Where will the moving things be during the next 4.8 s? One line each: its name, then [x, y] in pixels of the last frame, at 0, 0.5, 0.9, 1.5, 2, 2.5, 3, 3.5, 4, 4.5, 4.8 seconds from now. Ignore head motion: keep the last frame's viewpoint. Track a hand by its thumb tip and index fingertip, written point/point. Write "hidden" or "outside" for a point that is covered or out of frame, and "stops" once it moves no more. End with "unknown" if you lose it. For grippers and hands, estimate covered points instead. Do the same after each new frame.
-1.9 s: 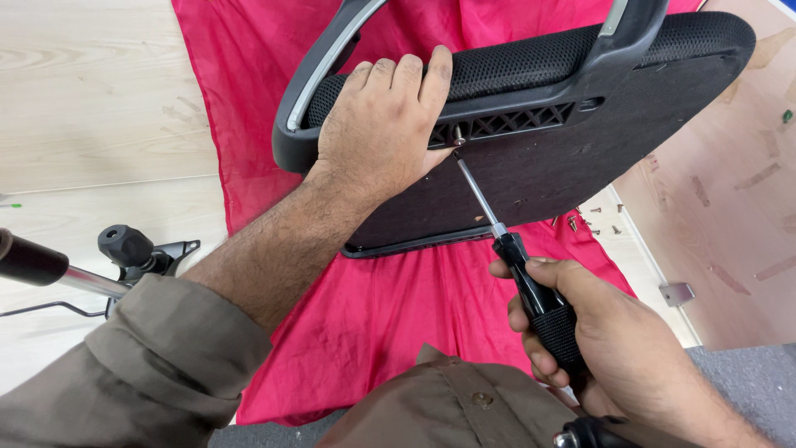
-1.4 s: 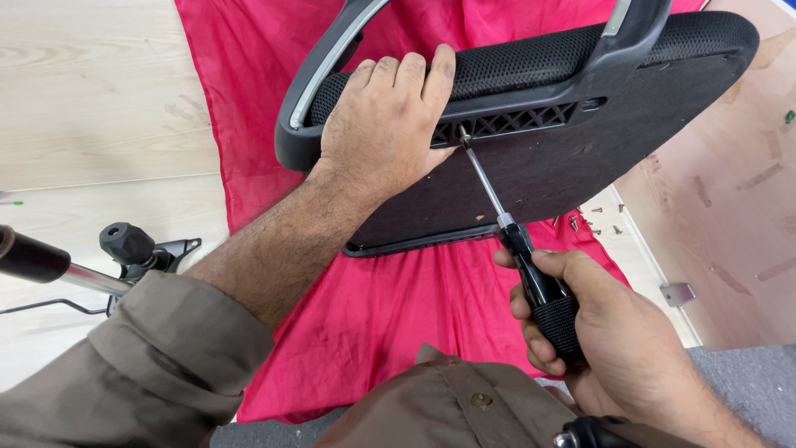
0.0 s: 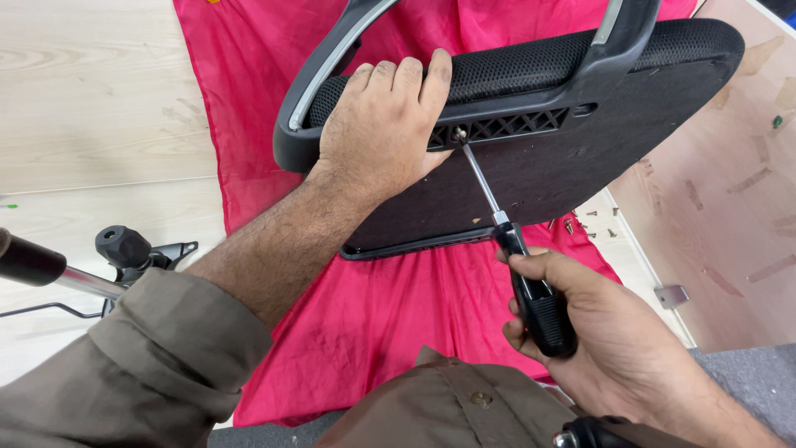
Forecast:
black-handled screwdriver: [514, 246] [513, 245] [506, 250] [492, 251] [496, 250] [494, 249] [497, 250] [500, 252] [524, 239] [507, 249] [503, 249]
right hand: [525, 259]/[513, 275] [524, 245]/[505, 261] [520, 237]/[480, 265] [481, 233]/[458, 270] [491, 245]/[485, 264] [499, 246]/[494, 253] [491, 243]/[474, 268] [503, 256]/[497, 267] [514, 248]/[517, 248] [511, 229]/[473, 254] [493, 242]/[495, 264]

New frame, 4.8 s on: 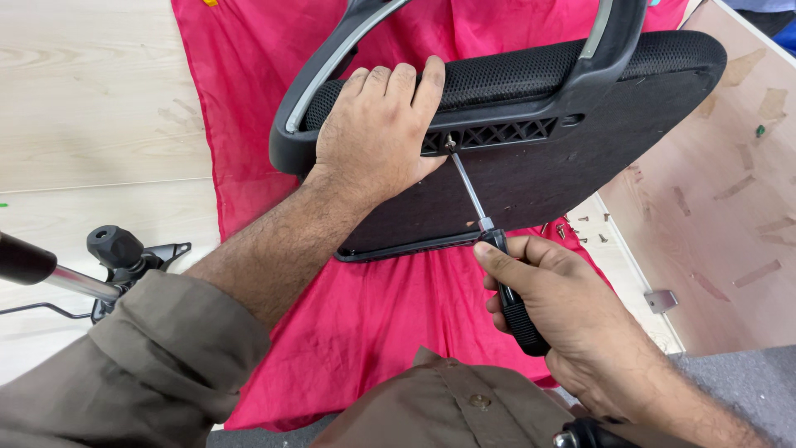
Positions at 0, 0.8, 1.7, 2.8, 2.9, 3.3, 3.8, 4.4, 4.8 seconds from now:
black-handled screwdriver: [498, 250] [501, 248] [506, 245] [508, 245] [510, 245] [506, 246] [507, 248] [507, 249] [515, 245]
right hand: [488, 242]/[490, 265] [494, 250]/[498, 272] [499, 252]/[511, 267] [508, 254]/[514, 269] [509, 254]/[518, 269] [504, 251]/[502, 267] [521, 235]/[502, 261] [518, 236]/[502, 260] [514, 247]/[515, 258]

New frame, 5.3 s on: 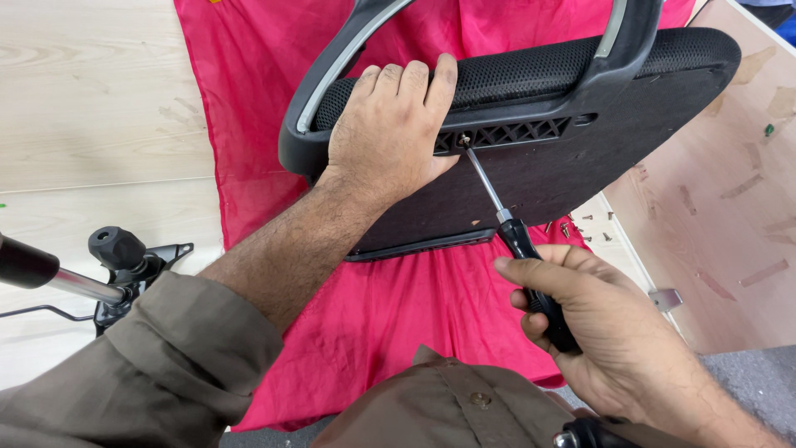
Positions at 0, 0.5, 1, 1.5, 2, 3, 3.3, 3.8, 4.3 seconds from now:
right hand: [520, 261]/[525, 265] [533, 242]/[519, 258] [539, 244]/[514, 267] [526, 260]/[523, 267] [506, 281]/[520, 280] [541, 260]/[518, 289] [520, 277]/[525, 282] [544, 253]/[515, 284] [537, 258]/[531, 282]

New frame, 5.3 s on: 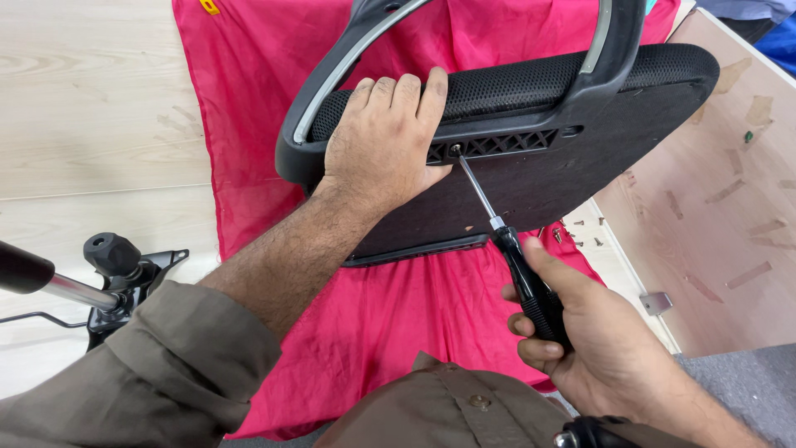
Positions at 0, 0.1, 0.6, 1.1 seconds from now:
right hand: [531, 266]/[519, 284] [515, 279]/[523, 280] [536, 256]/[508, 284] [526, 269]/[517, 287]

